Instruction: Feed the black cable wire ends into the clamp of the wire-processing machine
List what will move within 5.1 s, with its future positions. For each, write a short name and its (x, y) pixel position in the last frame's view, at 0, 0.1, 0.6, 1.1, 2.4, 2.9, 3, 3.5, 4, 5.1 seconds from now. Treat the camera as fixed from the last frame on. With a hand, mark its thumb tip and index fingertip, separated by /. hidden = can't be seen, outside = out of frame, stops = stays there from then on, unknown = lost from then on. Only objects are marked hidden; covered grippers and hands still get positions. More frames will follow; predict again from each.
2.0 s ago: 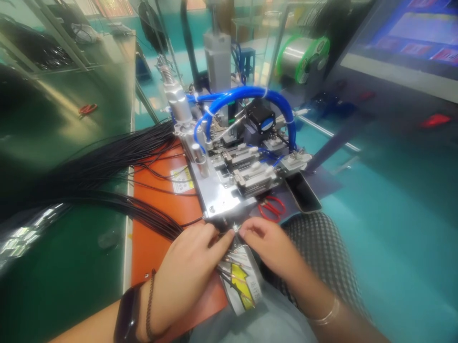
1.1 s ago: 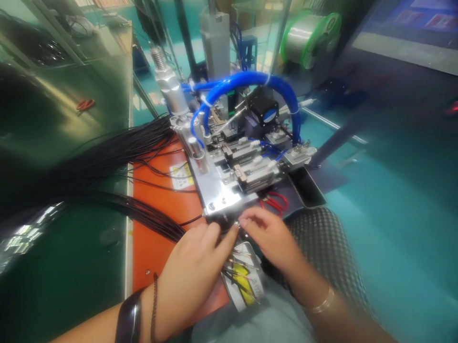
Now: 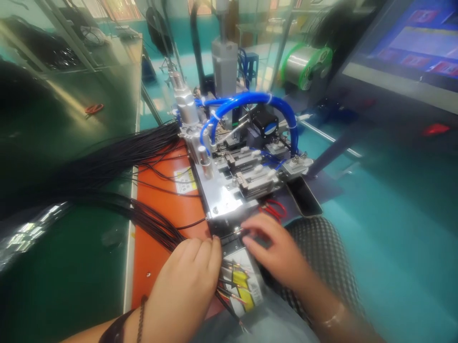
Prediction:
bunch of black cables with stripped ends: (155, 225) (155, 224) (149, 224) (149, 225) (153, 218) (156, 218) (156, 218) (156, 220) (155, 219) (144, 217)
left hand: (200, 271)/(218, 240) (201, 270)/(217, 242) (200, 255)/(219, 241) (215, 254)/(223, 247) (218, 250)/(233, 235) (212, 249)/(234, 233) (212, 250)/(235, 232) (213, 247)/(232, 233) (209, 250)/(221, 244) (194, 243)/(205, 232)
right hand: (246, 238)/(240, 231) (247, 260)/(232, 258) (241, 242)/(235, 242) (241, 238)/(239, 241) (244, 231)/(244, 237) (242, 227)/(240, 227) (242, 226)/(240, 229) (241, 226)/(234, 223) (243, 227)/(234, 225) (254, 234)/(250, 232)

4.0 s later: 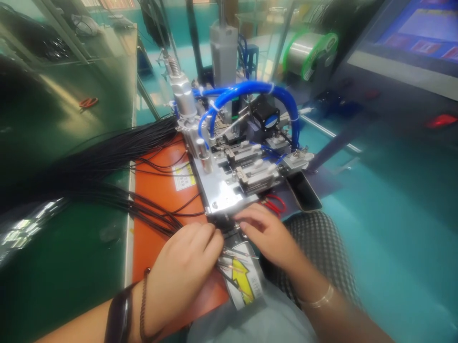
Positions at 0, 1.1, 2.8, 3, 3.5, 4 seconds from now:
bunch of black cables with stripped ends: (153, 215) (142, 213) (146, 237) (135, 229) (134, 229) (137, 231)
left hand: (208, 246)/(221, 239) (194, 239)/(204, 228) unknown
right hand: (242, 222)/(233, 221) (254, 229)/(250, 228) (203, 261)/(197, 258) (209, 259)/(207, 247) (233, 247)/(221, 246) (237, 236)/(236, 234)

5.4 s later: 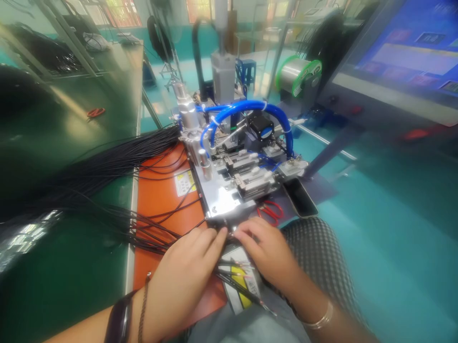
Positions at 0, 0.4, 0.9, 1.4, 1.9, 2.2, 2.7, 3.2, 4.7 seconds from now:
bunch of black cables with stripped ends: (152, 234) (153, 233) (153, 233) (151, 236) (154, 238) (154, 238) (154, 237) (161, 231) hidden
left hand: (202, 253)/(229, 232) (214, 248)/(231, 234) (213, 249)/(232, 233) (212, 251)/(233, 233) (216, 248)/(237, 232) (214, 250)/(237, 230) (212, 250)/(234, 231) (197, 254)/(216, 237) unknown
right hand: (236, 232)/(235, 240) (242, 231)/(240, 237) (240, 228)/(240, 233) (240, 225)/(239, 228) (242, 223)/(241, 229) (240, 225)/(241, 232) (238, 225)/(240, 231) (239, 224)/(240, 229) (233, 271)/(231, 266)

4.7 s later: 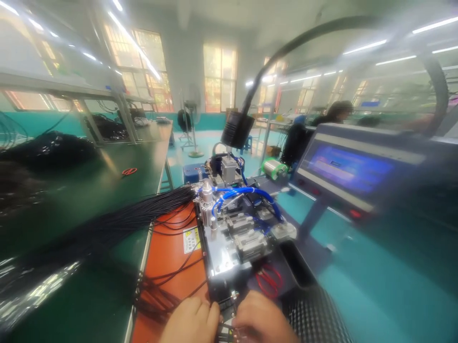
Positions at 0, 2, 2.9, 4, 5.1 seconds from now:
bunch of black cables with stripped ends: hidden (162, 291) (173, 280) (169, 279) (169, 281)
right hand: (235, 335)/(233, 331) (99, 252)/(106, 240) (239, 295)/(240, 302) (233, 296)/(226, 302) (242, 294)/(242, 299)

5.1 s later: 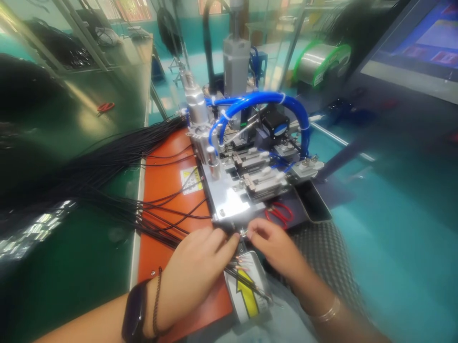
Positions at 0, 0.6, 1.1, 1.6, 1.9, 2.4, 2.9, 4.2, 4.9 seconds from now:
bunch of black cables with stripped ends: (157, 226) (158, 226) (159, 227) (161, 229) (156, 228) (156, 233) (153, 238) (149, 230) (149, 233)
left hand: (220, 252)/(239, 236) (219, 254)/(243, 234) (222, 254)/(243, 234) (219, 256)/(244, 236) (214, 251)/(234, 237) (208, 262)/(223, 244) (205, 275)/(222, 242) (217, 253)/(224, 254) (212, 253)/(217, 258)
right hand: (248, 233)/(248, 238) (249, 229)/(248, 234) (248, 227)/(246, 234) (247, 227)/(248, 237) (245, 229)/(244, 231) (245, 228)/(247, 234) (250, 284)/(236, 280) (249, 244)/(243, 235) (241, 250)/(234, 248)

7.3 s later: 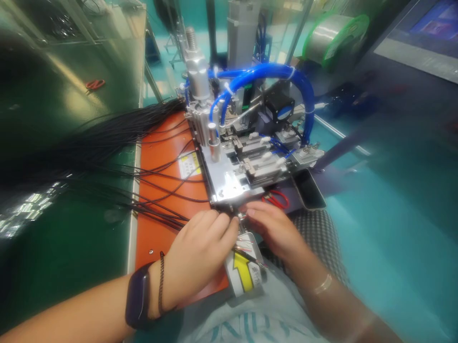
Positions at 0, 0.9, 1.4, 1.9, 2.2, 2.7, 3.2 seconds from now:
bunch of black cables with stripped ends: (156, 212) (153, 220) (151, 217) (151, 216) (148, 216) (148, 217) (150, 211)
left hand: (224, 235)/(238, 222) (206, 256)/(221, 234) (201, 245)/(217, 223) (218, 243)/(238, 228) (226, 232)/(228, 238) (223, 232)/(221, 240) (205, 234)/(235, 227)
right hand: (246, 211)/(241, 210) (246, 211)/(245, 215) (238, 249)/(225, 248) (245, 230)/(238, 232) (251, 228)/(246, 226) (247, 229)/(240, 235) (246, 219)/(241, 229)

